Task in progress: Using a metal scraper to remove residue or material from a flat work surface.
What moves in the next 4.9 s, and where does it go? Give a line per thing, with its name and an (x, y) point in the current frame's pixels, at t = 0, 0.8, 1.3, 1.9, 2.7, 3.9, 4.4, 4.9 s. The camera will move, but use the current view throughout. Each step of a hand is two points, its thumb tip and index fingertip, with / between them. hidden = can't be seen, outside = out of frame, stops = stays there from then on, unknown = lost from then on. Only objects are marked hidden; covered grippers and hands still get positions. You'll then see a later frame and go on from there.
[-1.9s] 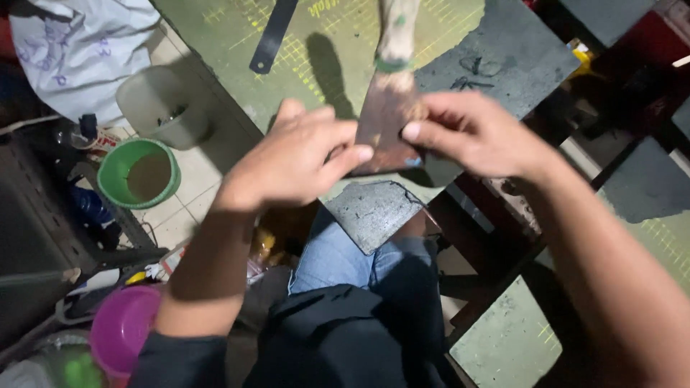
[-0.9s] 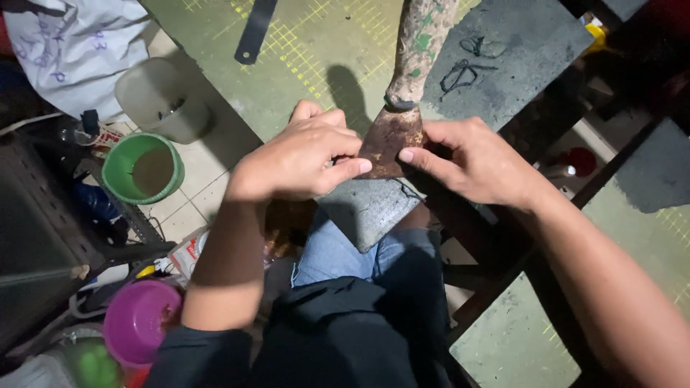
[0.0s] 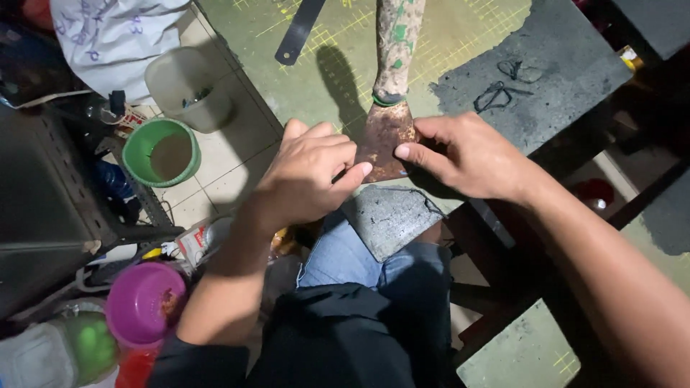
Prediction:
rusty metal scraper with green-speckled handle: (390, 91) (396, 101) (479, 98) (469, 114) (429, 103) (433, 105) (424, 101) (387, 98)
left hand: (367, 169)/(336, 178) (367, 180)/(334, 191) (416, 163)/(395, 165) (407, 178)/(380, 180) (383, 173)/(358, 177) (384, 171)/(357, 180) (382, 178)/(354, 184) (355, 175)/(326, 182)
right hand: (394, 153)/(415, 166) (400, 162)/(419, 172) (456, 165)/(470, 183) (442, 180)/(475, 194) (421, 167)/(404, 158) (423, 162)/(445, 179) (413, 168)/(436, 182) (385, 163)/(410, 174)

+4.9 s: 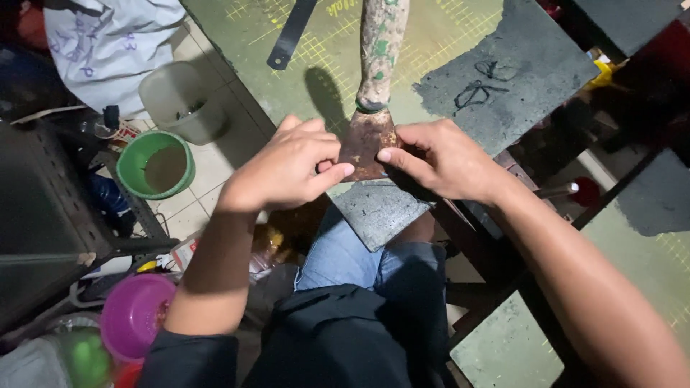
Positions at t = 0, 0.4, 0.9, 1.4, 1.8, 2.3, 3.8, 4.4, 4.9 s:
rusty metal scraper with green-speckled handle: (373, 97) (374, 100) (456, 40) (560, 120) (535, 125) (531, 124) (586, 95) (553, 131) (552, 138)
left hand: (347, 171)/(320, 178) (348, 175)/(321, 184) (402, 131)/(355, 138) (435, 168)/(430, 166) (407, 212)/(415, 184) (399, 207)/(400, 191) (403, 219)/(405, 190) (420, 230)/(423, 201) (417, 232)/(424, 202)
right hand: (375, 158)/(398, 167) (382, 162)/(402, 170) (524, 108)/(485, 73) (586, 60)/(560, 102) (550, 80)/(554, 115) (531, 91)/(542, 115) (612, 58)/(607, 86) (571, 85)/(572, 120) (569, 98)/(574, 130)

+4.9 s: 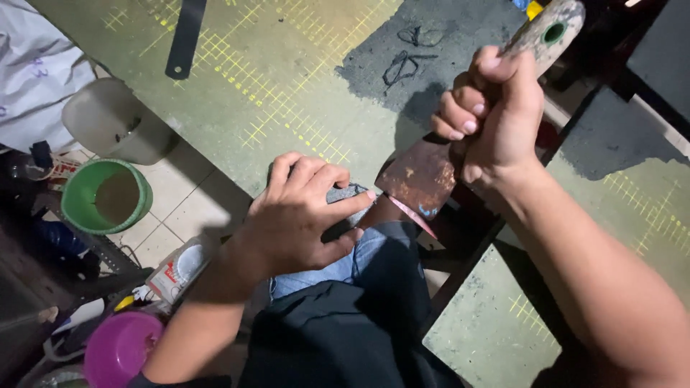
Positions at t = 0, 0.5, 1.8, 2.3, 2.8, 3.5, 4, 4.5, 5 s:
rusty metal scraper with green-speckled handle: (479, 108) (479, 107) (469, 104) (428, 108) (440, 112) (437, 122) (443, 120) (439, 126) (433, 118)
left hand: (364, 232)/(367, 197) (366, 231)/(367, 196) (383, 161)/(399, 138) (374, 158)/(369, 164) (372, 158)/(375, 162) (370, 162)/(371, 168) (376, 163)/(375, 163) (374, 160)/(370, 168) (369, 157)/(368, 164)
right hand: (487, 62)/(500, 94) (485, 66)/(497, 96) (464, 69)/(473, 88) (413, 185)/(403, 176) (403, 181)/(408, 194) (408, 180)/(414, 195) (403, 183)/(421, 198) (406, 182)/(423, 199) (407, 174)/(419, 190)

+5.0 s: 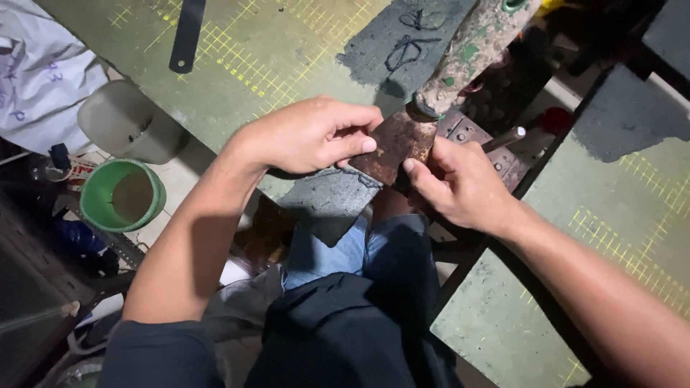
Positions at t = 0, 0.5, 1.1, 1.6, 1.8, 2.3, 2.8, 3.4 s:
rusty metal scraper with green-speckled handle: (434, 99) (446, 95) (482, 96) (458, 107) (448, 103) (442, 107) (524, 53) (482, 86)
thin black strip of residue: (364, 180) (364, 180) (364, 180) (364, 180) (364, 180) hidden hidden (324, 165)
left hand: (370, 141)/(369, 149) (385, 140)/(390, 144) (369, 141)/(379, 140) (378, 154)/(383, 139) (385, 155)/(378, 154) (375, 157)/(362, 165) (377, 214)/(365, 190) (318, 147)/(310, 141)
right hand: (410, 159)/(422, 174) (417, 163)/(433, 177) (444, 154)/(442, 175) (419, 163)/(422, 182) (414, 148)/(417, 168) (407, 165)/(409, 184) (480, 121)/(490, 150) (445, 147)/(452, 164)

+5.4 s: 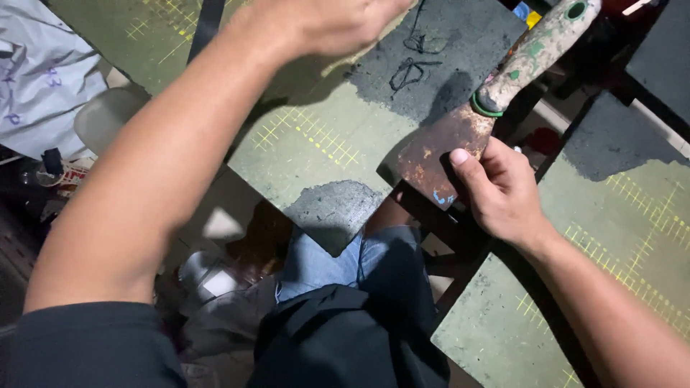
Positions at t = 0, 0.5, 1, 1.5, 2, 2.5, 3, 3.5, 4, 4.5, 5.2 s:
rusty metal scraper with green-speckled handle: (494, 95) (485, 102) (506, 92) (451, 89) (436, 93) (417, 97) (420, 103) (414, 103) (426, 103) (419, 107) (430, 116)
thin black strip of residue: (416, 15) (400, 38) stops
left hand: (427, 9)/(417, 15) (374, 68)/(367, 83) (401, 108)/(383, 118) (385, 174)/(365, 170) (374, 158)/(373, 152) (367, 149)/(366, 147) (365, 155)/(367, 153) (361, 157)/(362, 155) (373, 153)/(371, 151) (364, 157)/(362, 157) (371, 164)/(369, 162)
right hand: (459, 148)/(462, 174) (451, 158)/(457, 180) (470, 163)/(460, 165) (430, 155)/(435, 168) (413, 145)/(417, 163) (392, 162)/(409, 172) (390, 165)/(412, 178) (390, 163)/(407, 176) (400, 163)/(422, 177) (392, 169)/(410, 180) (395, 172)/(414, 183)

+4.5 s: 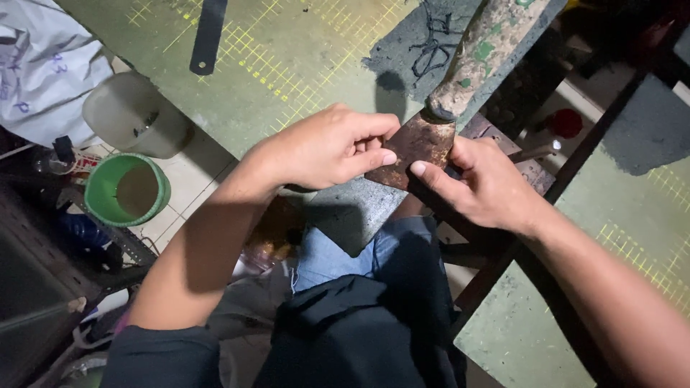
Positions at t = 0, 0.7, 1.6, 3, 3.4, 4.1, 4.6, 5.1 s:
rusty metal scraper with green-speckled handle: (447, 101) (460, 111) (452, 103) (431, 91) (459, 106) (449, 113) (437, 112) (528, 72)
left hand: (386, 156)/(384, 155) (394, 164)/(390, 161) (390, 163)/(378, 170) (373, 159)/(357, 162) (387, 164)/(372, 168) (381, 164)/(369, 174) (382, 168)/(365, 172) (408, 141)/(413, 141)
right hand: (416, 169)/(435, 180) (419, 173)/(440, 185) (422, 170)/(442, 183) (397, 160)/(435, 174) (415, 175)/(441, 192) (414, 173)/(438, 187) (411, 178)/(440, 195) (472, 155)/(479, 185)

